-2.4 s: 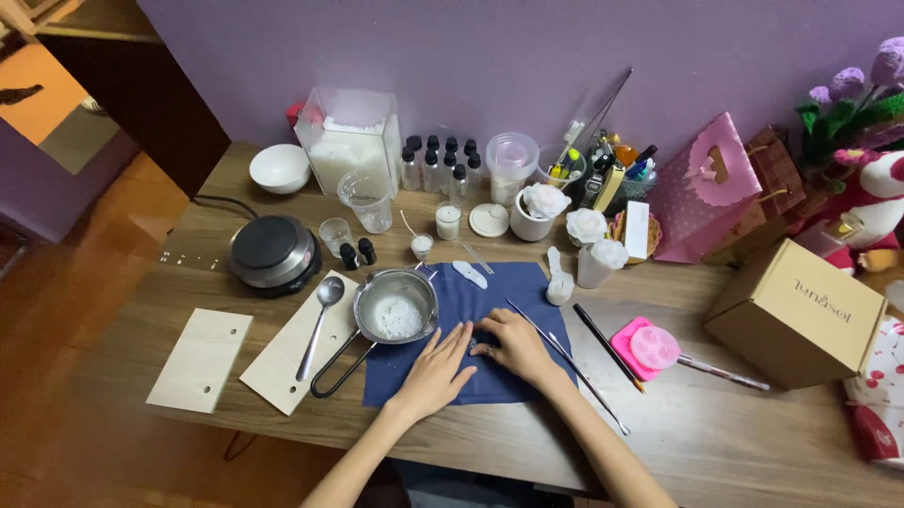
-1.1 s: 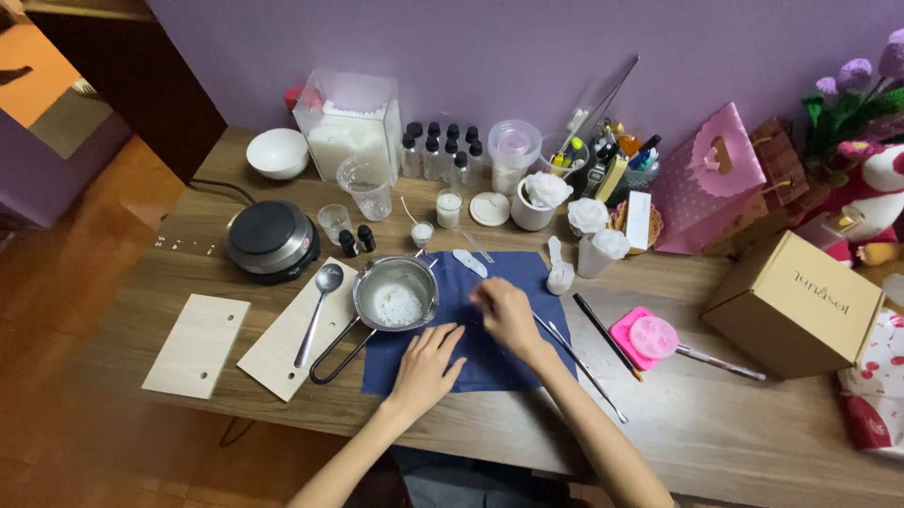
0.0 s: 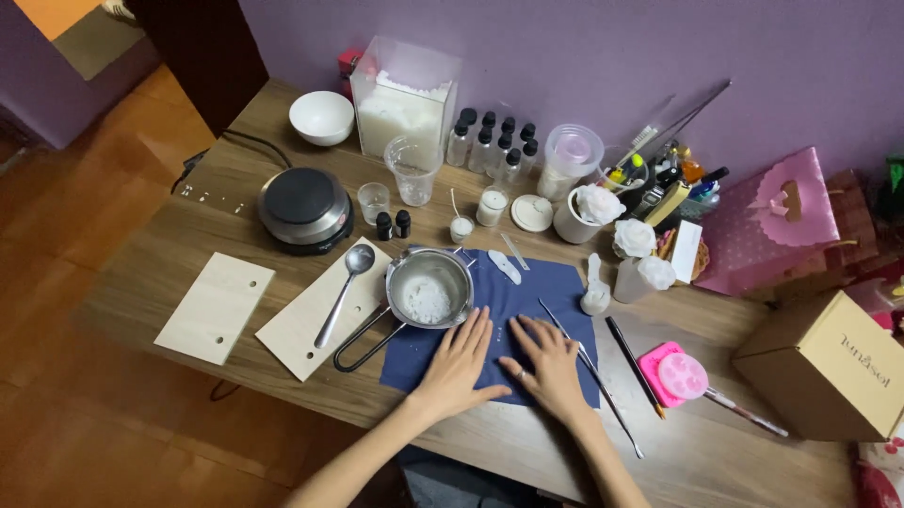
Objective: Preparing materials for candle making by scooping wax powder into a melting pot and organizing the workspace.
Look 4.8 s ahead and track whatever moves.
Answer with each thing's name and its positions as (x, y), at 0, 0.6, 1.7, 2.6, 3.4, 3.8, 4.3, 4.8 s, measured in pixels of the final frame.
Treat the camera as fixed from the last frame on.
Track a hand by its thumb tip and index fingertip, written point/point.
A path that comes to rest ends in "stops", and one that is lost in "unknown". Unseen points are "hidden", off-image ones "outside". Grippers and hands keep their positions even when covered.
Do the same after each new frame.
small white molded candle: (596, 298) (596, 298) (596, 298) (594, 299) (508, 288) (513, 299) (516, 293) (537, 298)
left hand: (511, 394)/(491, 323) (497, 378)/(485, 326) (521, 401)/(526, 379) (550, 320)/(543, 326) (514, 295)/(513, 279) (528, 307)/(523, 292) (513, 299)/(511, 287) (528, 311)/(521, 282)
right hand: (503, 363)/(507, 325) (497, 333)/(505, 334) (457, 298)/(430, 283) (579, 307)/(605, 288) (526, 296)/(512, 265) (533, 307)/(517, 275) (535, 308)/(523, 280) (542, 310)/(534, 288)

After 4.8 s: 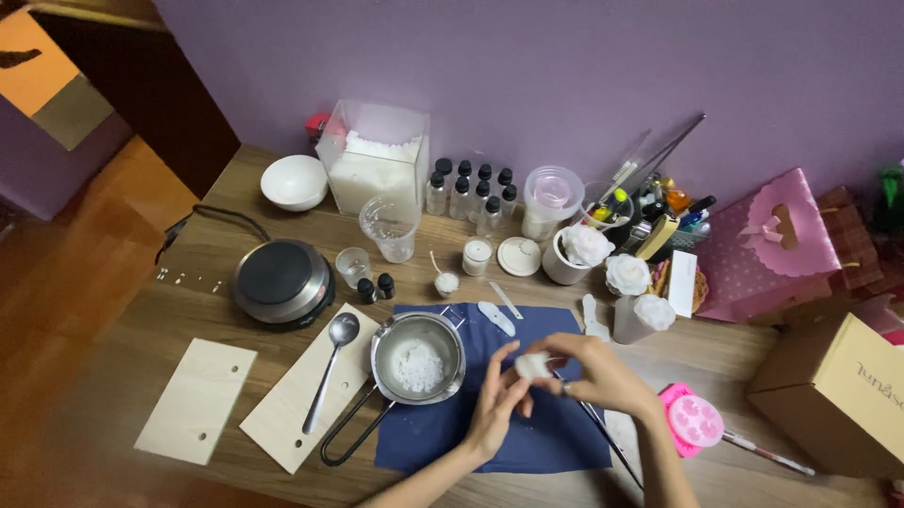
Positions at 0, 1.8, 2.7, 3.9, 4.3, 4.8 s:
small white molded candle: (533, 367) (561, 296) stops
left hand: (525, 380)/(515, 345) (545, 388)/(533, 416) (535, 377)/(534, 386) (335, 292)/(346, 287) (342, 306)/(333, 331) (362, 327)/(351, 320)
right hand: (539, 384)/(528, 358) outside (543, 391)/(532, 383) (314, 138)/(360, 162) (306, 123)/(347, 134) (333, 369)/(335, 371)

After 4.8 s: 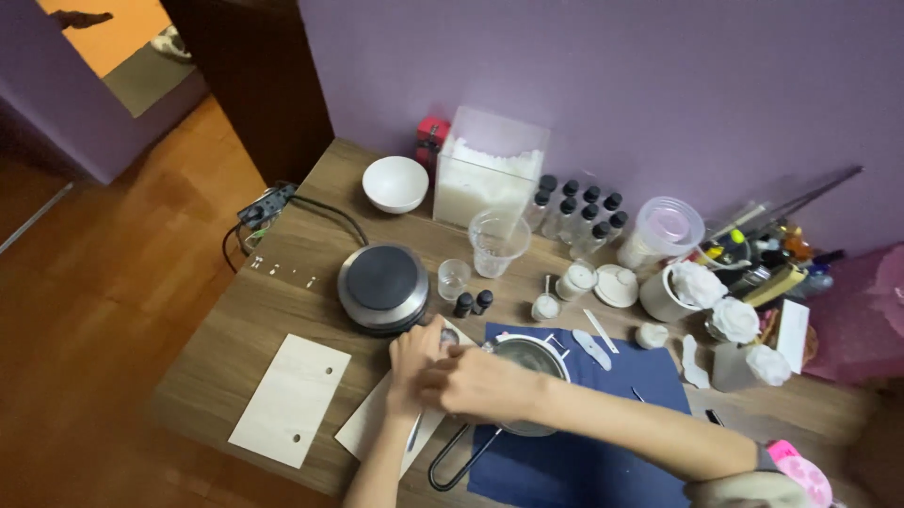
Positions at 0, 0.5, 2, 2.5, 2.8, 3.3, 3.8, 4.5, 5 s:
metal spoon: (429, 385) (427, 338) (504, 170) (493, 162) (495, 157) (513, 153) (524, 155) (532, 147) (541, 140)
left hand: (447, 342)/(435, 333) (401, 299)/(394, 323) (469, 322)/(466, 325) (471, 325)/(468, 325) (470, 326)/(468, 327) (474, 331)/(472, 328) stops
right hand: (438, 391)/(441, 393) (461, 380)/(443, 383) (515, 142)/(516, 159) (523, 141)/(509, 153) (535, 139)/(518, 148) (562, 146)/(545, 148) (572, 150)/(556, 152) (579, 144)/(563, 146) (595, 136)/(577, 138)

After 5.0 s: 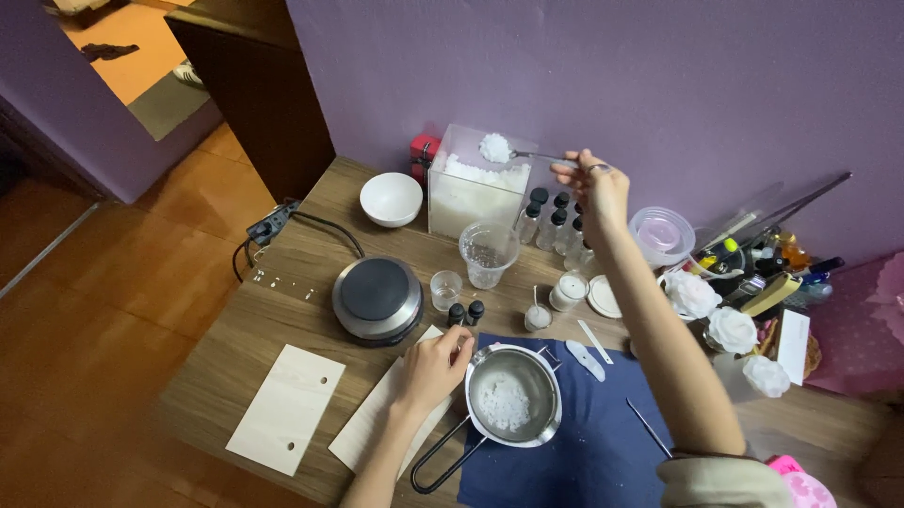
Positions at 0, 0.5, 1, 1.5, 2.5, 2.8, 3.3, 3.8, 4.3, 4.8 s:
metal spoon: (534, 155) (569, 315) (572, 406) (545, 166) (486, 173) (479, 177) (475, 178) (477, 175) (493, 167) (509, 168)
pale wooden board with holes: (394, 408) (394, 408) (394, 409) (385, 429) (390, 423) stops
left hand: (473, 344)/(469, 341) (477, 347)/(473, 342) (483, 352)/(483, 361) (490, 321)/(489, 320) (520, 373)/(524, 372) (516, 409)/(534, 410) (504, 361)/(520, 357) (493, 348)/(506, 344) stops
right hand: (583, 151)/(566, 153) (621, 291)/(608, 309) (611, 420)/(592, 412) (577, 157)/(561, 166) (498, 159)/(486, 169) (491, 164)/(482, 170) (497, 165)/(482, 172) (511, 166)/(491, 169) (535, 169)/(520, 166) (552, 167)/(537, 165)

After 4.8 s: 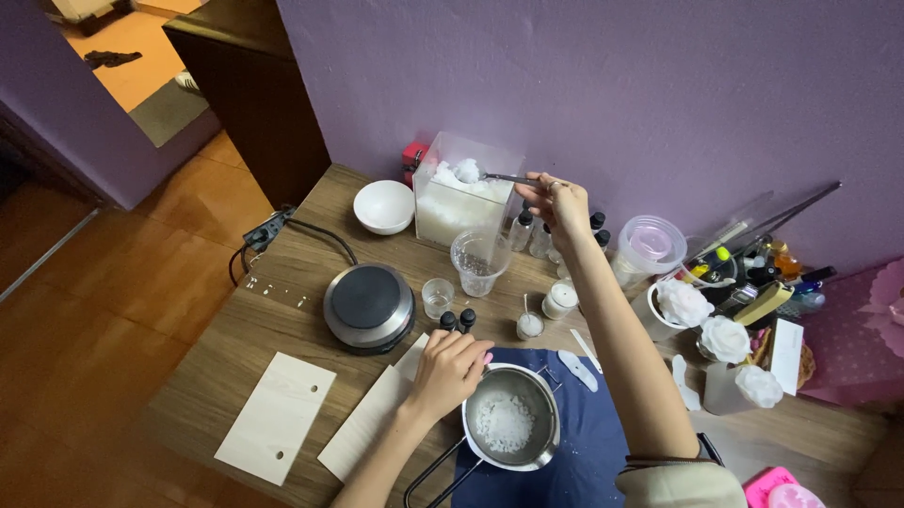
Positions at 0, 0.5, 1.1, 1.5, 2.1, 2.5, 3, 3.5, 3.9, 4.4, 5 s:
metal spoon: (501, 176) (510, 173) (520, 164) (568, 265) (572, 442) (603, 371) (596, 214) (471, 187) (460, 188) stops
left hand: (484, 351)/(492, 350) (485, 350)/(494, 341) (482, 344)/(489, 323) (471, 312)/(502, 310) (490, 359)/(510, 347) (501, 436)/(514, 422) (494, 408)/(499, 406) (493, 409)/(501, 418) (504, 425)/(506, 412) (504, 410)/(496, 410) (507, 409)/(497, 411)
right hand: (543, 176)/(529, 174) (552, 174)/(537, 171) (568, 165)/(551, 162) (633, 257)/(604, 254) (599, 453)/(578, 435) (659, 371)/(636, 367) (655, 218)/(636, 214) (486, 174)/(480, 179) (479, 172)/(471, 177) (484, 167)/(475, 174) (477, 172)/(466, 180)

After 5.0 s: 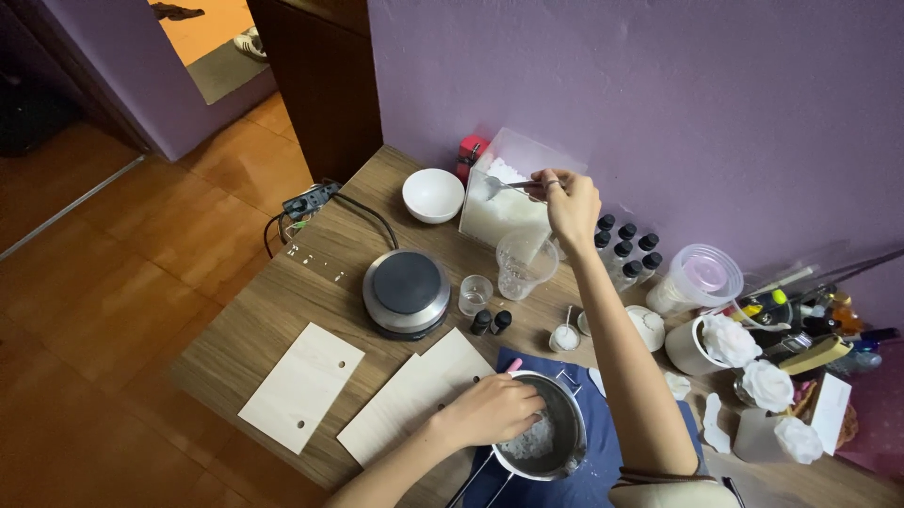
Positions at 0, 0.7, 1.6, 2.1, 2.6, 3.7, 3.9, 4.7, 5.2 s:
metal spoon: (520, 185) (554, 175) (622, 337) (584, 430) (612, 422) (667, 368) (670, 370) (650, 190) (563, 210)
left hand: (536, 415)/(526, 415) (545, 402)/(553, 397) (510, 353)/(526, 347) (527, 374)/(535, 371) (532, 415)/(543, 402) (516, 434)/(530, 409) (524, 437)/(532, 410) (546, 439)/(547, 419) (541, 414)/(540, 415)
right hand: (545, 171)/(531, 178) (598, 177)/(582, 175) (688, 339)/(658, 334) (639, 457)/(613, 447) (678, 432)/(657, 427) (748, 390)/(725, 381) (747, 391)/(725, 382) (711, 224)/(681, 209) (604, 217)/(602, 199)

